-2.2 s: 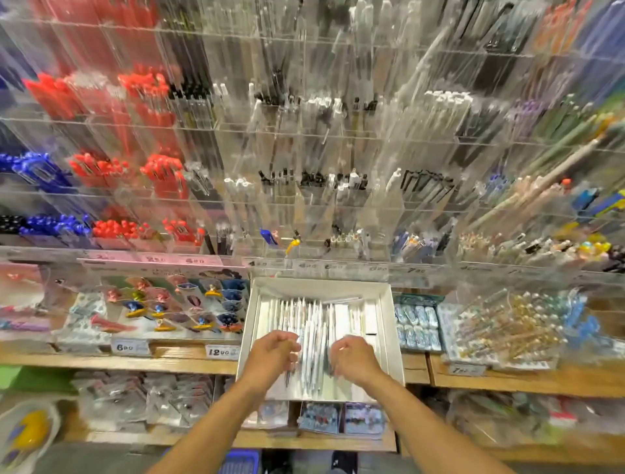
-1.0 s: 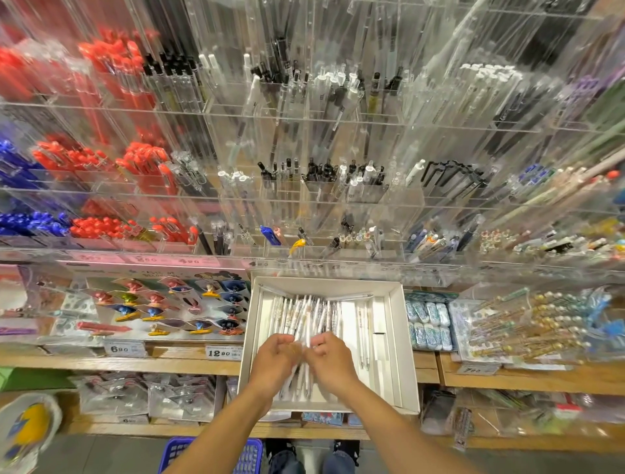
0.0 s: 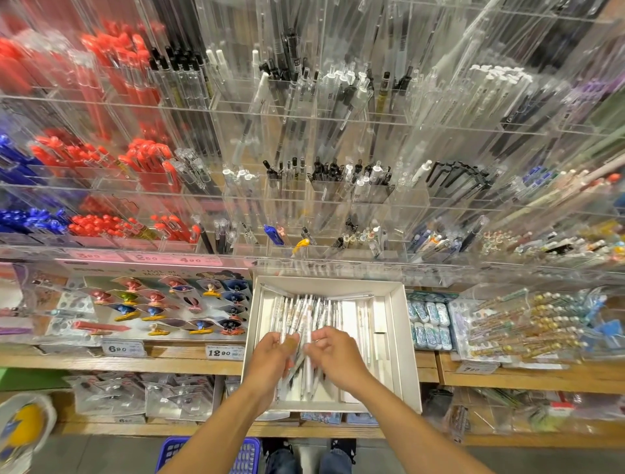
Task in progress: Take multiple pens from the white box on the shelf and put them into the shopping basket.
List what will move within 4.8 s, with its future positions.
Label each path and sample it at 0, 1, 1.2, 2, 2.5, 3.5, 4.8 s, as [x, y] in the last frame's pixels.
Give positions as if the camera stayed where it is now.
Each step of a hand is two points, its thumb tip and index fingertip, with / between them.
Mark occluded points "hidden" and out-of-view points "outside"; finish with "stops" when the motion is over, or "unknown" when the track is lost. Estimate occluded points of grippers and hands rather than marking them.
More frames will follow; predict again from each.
bunch of white pens: [287, 357] [274, 355] [282, 358] [273, 358] [261, 365] [254, 382] [257, 395]
left hand: [296, 334]/[289, 345] [300, 339]/[289, 334] [308, 334]/[300, 333] [294, 329]/[285, 335] [280, 328]/[280, 335] [277, 335]/[272, 347] [282, 354]/[282, 350]
right hand: [305, 343]/[308, 338] [309, 328]/[315, 329] [306, 321]/[308, 321] [333, 351]/[332, 342] [297, 320]/[296, 326] [266, 387]/[275, 386] [311, 319]/[317, 321]

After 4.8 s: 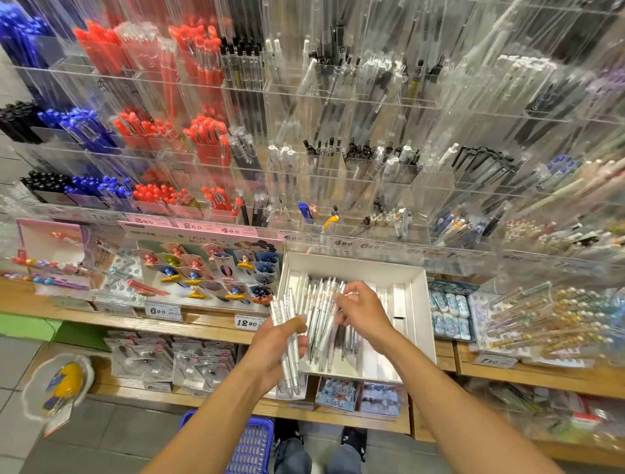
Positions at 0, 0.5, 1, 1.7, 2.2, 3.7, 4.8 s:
bunch of white pens: [288, 342] [292, 343] [289, 341] [297, 338] [291, 342] [296, 336] [303, 334]
left hand: [308, 319]/[308, 317] [317, 326]/[311, 317] [313, 328]/[310, 318] [322, 322]/[317, 318] [313, 323]/[312, 318] [320, 325]/[313, 317] [330, 324]/[326, 316]
right hand: [335, 293]/[341, 296] [330, 306]/[336, 308] [333, 309]/[334, 319] [342, 309]/[343, 314] [331, 334]/[332, 334] [335, 334]/[335, 334] [322, 304]/[321, 306]

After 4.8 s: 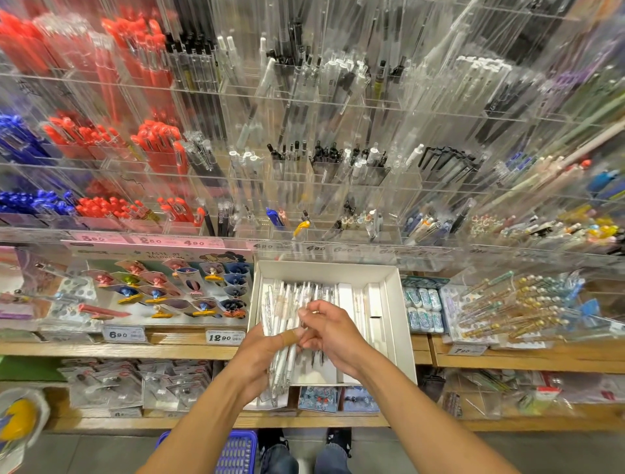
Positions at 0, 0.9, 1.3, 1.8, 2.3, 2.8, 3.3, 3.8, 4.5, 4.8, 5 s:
bunch of white pens: [279, 347] [267, 352] [267, 343] [260, 357] [193, 437] outside outside outside outside outside outside
single white pen: hidden hidden [316, 343] [310, 340] [257, 384] outside outside outside outside outside outside
left hand: [307, 335]/[303, 326] [290, 339]/[286, 325] [288, 338]/[286, 325] [284, 345]/[282, 332] [221, 407]/[210, 392] outside outside outside outside outside outside
right hand: [297, 314]/[297, 316] [309, 314]/[312, 323] [316, 325]/[318, 317] [308, 314]/[308, 325] [251, 350]/[249, 358] outside outside outside outside outside outside

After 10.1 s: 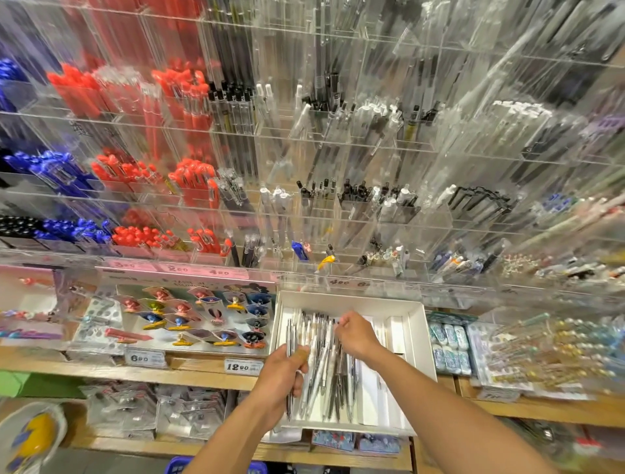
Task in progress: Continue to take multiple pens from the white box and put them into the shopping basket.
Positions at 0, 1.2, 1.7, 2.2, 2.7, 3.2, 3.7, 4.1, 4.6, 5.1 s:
bunch of gray pens: [291, 366] [291, 370] [294, 369] [299, 374] [293, 376] [305, 375] [299, 375] [293, 380] [312, 374] [298, 377]
left hand: [307, 348]/[306, 352] [311, 352]/[309, 352] [318, 351]/[311, 353] [318, 361]/[317, 358] [310, 361]/[311, 357] [339, 360]/[324, 356] [320, 367]/[314, 361] [320, 365]/[311, 364] [352, 367]/[330, 354] [324, 362]/[316, 362]
right hand: [339, 326]/[340, 329] [321, 330]/[330, 340] [340, 314]/[338, 313] [344, 327]/[339, 323] [322, 330]/[325, 332] [332, 325]/[332, 321] [346, 356]/[340, 343] [347, 353]/[340, 353] [335, 336]/[333, 338] [342, 332]/[345, 334]

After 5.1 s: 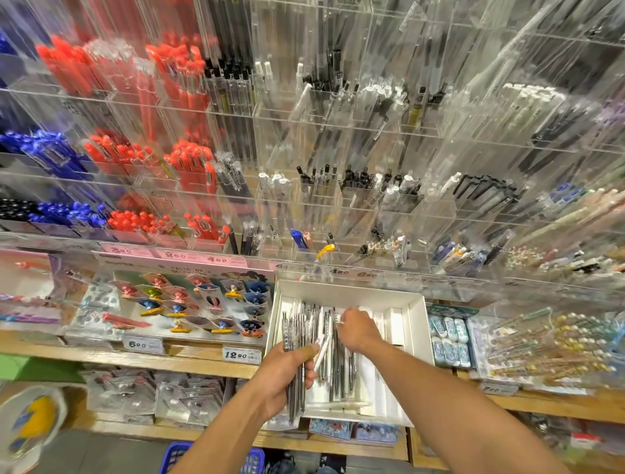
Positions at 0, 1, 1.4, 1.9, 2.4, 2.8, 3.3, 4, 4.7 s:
bunch of gray pens: [295, 366] [292, 361] [295, 361] [292, 365] [294, 361] [306, 358] [295, 358] [292, 363] [287, 371]
left hand: [321, 352]/[314, 352] [322, 346]/[305, 344] [323, 350]/[317, 350] [315, 357]/[308, 351] [326, 347]/[303, 339] [341, 358]/[325, 345] [321, 356]/[299, 338] [317, 356]/[301, 343] [315, 361]/[299, 349]
right hand: [340, 322]/[344, 325] [330, 317]/[337, 325] [329, 317]/[330, 321] [340, 344]/[340, 334] [327, 319]/[332, 319] [320, 314]/[323, 310] [349, 336]/[350, 323] [336, 319]/[340, 317] [343, 347]/[339, 342]

